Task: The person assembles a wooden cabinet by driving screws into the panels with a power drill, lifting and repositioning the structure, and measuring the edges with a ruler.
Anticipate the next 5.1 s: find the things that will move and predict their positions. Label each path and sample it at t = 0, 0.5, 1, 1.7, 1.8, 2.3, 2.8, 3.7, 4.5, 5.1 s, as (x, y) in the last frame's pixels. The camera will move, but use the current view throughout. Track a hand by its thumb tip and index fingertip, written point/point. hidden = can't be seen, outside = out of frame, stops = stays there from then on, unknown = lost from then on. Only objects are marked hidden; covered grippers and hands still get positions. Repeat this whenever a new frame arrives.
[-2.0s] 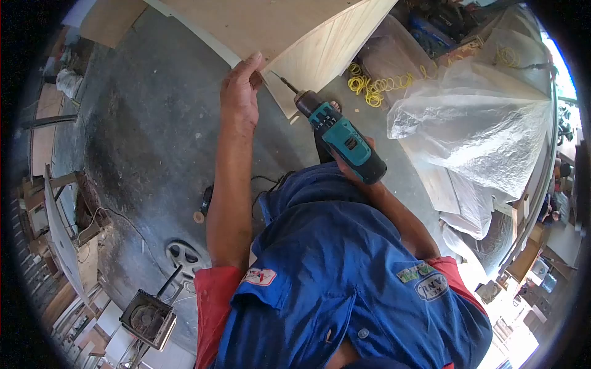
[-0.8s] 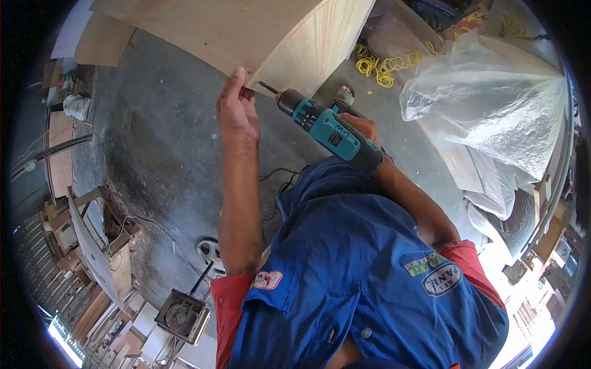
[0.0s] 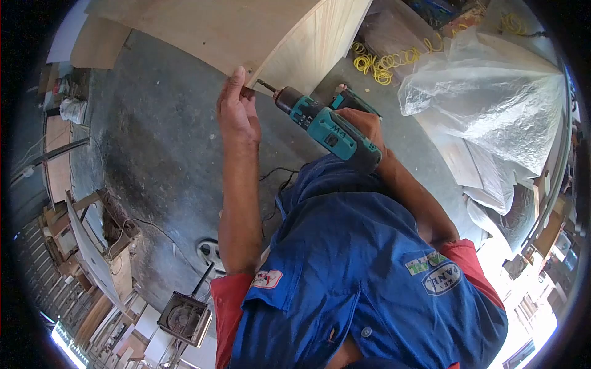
teal cordless drill: (331, 132) (337, 130) (381, 140) (390, 102) (393, 87) (416, 101) (422, 187) (400, 197) (396, 191) (434, 167)
left hand: (237, 67)/(241, 62) (236, 71)/(240, 64) (261, 75)/(208, 67) (191, 96)/(186, 78) (178, 80)/(171, 65) (318, 13)/outside (301, 29)/(307, 2) (333, 143)/(329, 140) (341, 150)/(340, 150) (388, 115)/(389, 117)
right hand: (335, 132)/(332, 116) (343, 125)/(339, 105) (386, 148)/(386, 131) (398, 116)/(397, 101) (403, 101)/(401, 87) (412, 101)/(415, 103) (415, 191)/(416, 198) (403, 202)/(405, 194) (399, 195)/(402, 187) (430, 176)/(431, 163)

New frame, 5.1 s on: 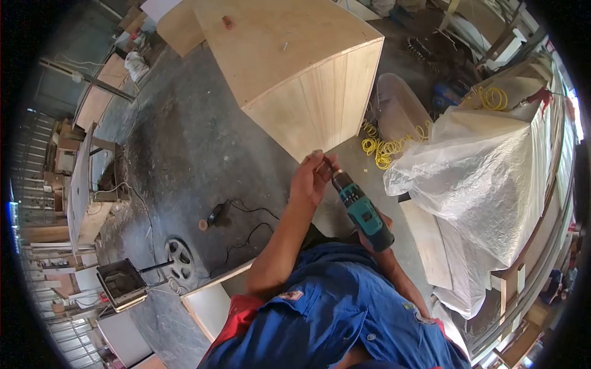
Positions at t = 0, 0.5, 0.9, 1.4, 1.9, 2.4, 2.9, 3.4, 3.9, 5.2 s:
teal cordless drill: (362, 212) (324, 177) (304, 163) (303, 161) (305, 165) (304, 166) (305, 162) (305, 164) (307, 160) (302, 154)
silver screw: hidden (283, 132) (269, 107) (268, 105) (268, 110) (268, 110) (267, 111) (269, 114) (267, 113) (264, 111)
left hand: (322, 152)/(323, 154) (282, 119)/(288, 121) (270, 105)/(277, 104) (270, 105)/(277, 109) (264, 102)/(270, 101) (265, 104)/(271, 104) (229, 110)/(240, 109) (236, 86)/(249, 81) (243, 85)/(248, 87) (241, 86)/(246, 88)
right hand: (357, 220)/(359, 207) (315, 184)/(317, 172) (297, 170)/(301, 159) (297, 167)/(301, 158) (296, 170)/(300, 162) (297, 170)/(300, 158) (298, 167)/(302, 155) (300, 166)/(304, 154) (304, 161)/(307, 148) (302, 153)/(305, 140)

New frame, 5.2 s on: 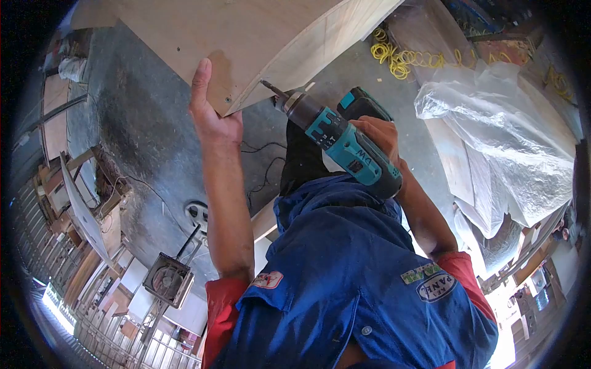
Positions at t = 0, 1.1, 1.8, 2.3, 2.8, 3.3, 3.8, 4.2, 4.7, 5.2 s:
teal cordless drill: (349, 148) (354, 154) (428, 163) hidden hidden (515, 44) (526, 67) (511, 31) hidden hidden
left hand: (200, 62)/(210, 52) (204, 74)/(199, 62) (255, 77)/(200, 76) (224, 108)/(189, 91) outside outside unknown
right hand: (349, 146)/(348, 122) (366, 155)/(363, 126) (426, 178)/(433, 150) unknown

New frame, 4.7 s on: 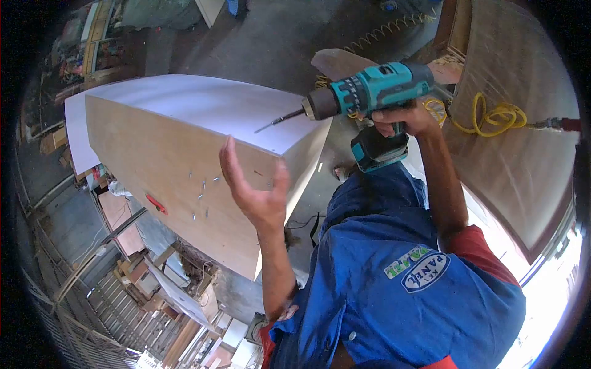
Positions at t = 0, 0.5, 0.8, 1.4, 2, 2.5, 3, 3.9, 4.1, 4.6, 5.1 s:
teal cordless drill: (374, 90) (331, 55) (336, 60) (332, 68) (321, 63) (319, 63) (315, 63) (327, 26) (342, 42) (398, 163) (362, 231)
silver screw: (264, 127) (245, 100) (274, 129) (274, 145) (272, 146) (269, 145) (269, 140) (201, 206) (200, 219) stops
right hand: (371, 117)/(366, 112) (336, 75)/(331, 82) (348, 80)/(342, 79) (346, 87)/(339, 88) (339, 80)/(340, 78) (342, 77)/(338, 82) (336, 78)/(351, 77) (328, 51)/(330, 51) (338, 67)/(335, 66) (375, 177)/(373, 154) (353, 243)/(354, 233)

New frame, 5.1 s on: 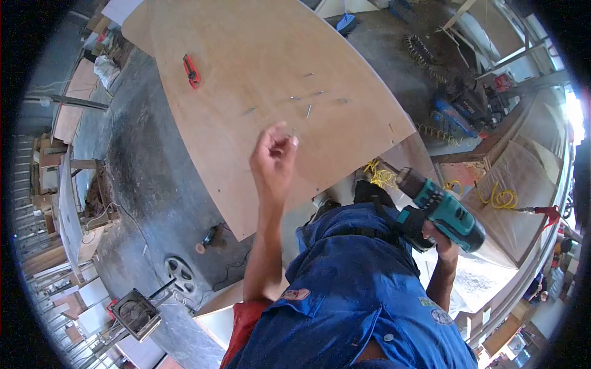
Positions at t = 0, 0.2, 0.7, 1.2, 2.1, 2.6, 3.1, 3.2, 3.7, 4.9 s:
teal cordless drill: (445, 212) (445, 199) (465, 178) (462, 181) (478, 188) (477, 156) (455, 111) (449, 108) (440, 104) (440, 106)
silver screw: (317, 93) (317, 93) (345, 114) (376, 140) (407, 157) (425, 137) hidden hidden hidden (405, 126)
left hand: (294, 135)/(292, 128) (290, 114)/(285, 109) (317, 87)/(313, 86) (367, 136)/(370, 132) (407, 150)/(408, 158) (428, 138)/(423, 136) (418, 119)/(417, 116) (415, 120)/(414, 117) (412, 120)/(410, 118) (401, 127)/(403, 123)
right hand: (428, 224)/(430, 217) (426, 213)/(429, 204) (450, 190)/(451, 186) (450, 193)/(451, 178) (462, 207)/(466, 186) (472, 170)/(472, 155) (459, 126)/(455, 126) (453, 125)/(447, 120) (446, 121)/(443, 120) (449, 125)/(443, 125)

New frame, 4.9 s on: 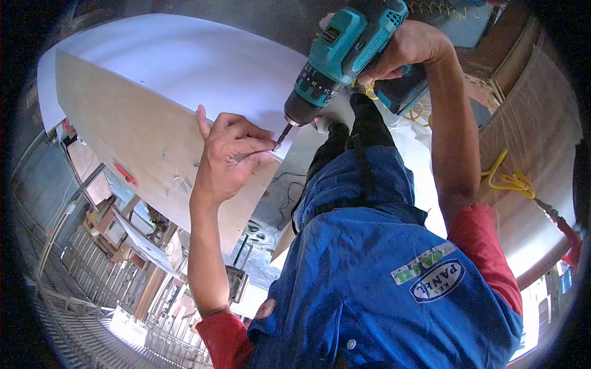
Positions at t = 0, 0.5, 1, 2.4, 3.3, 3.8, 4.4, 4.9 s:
teal cordless drill: (346, 48) (349, 48) (350, 48) (351, 53) (350, 60) (346, 64) (394, 23) (377, 225)
silver screw: (198, 166) (198, 166) (198, 166) (198, 166) (198, 166) (198, 166) (198, 166) (188, 208)
left hand: (270, 154)/(273, 144) (270, 154)/(271, 144) (278, 145)/(274, 141) (255, 115)/(253, 126) (254, 112)/(253, 127) (226, 116)/(237, 114) (186, 182)/(181, 177) (187, 211)/(184, 201)
right hand: (379, 80)/(363, 86) (379, 74)/(361, 83) (380, 81)/(360, 83) (365, 81)/(366, 72) (374, 85)/(355, 71) (361, 96)/(344, 69) (380, 66)/(378, 49) (354, 232)/(362, 217)

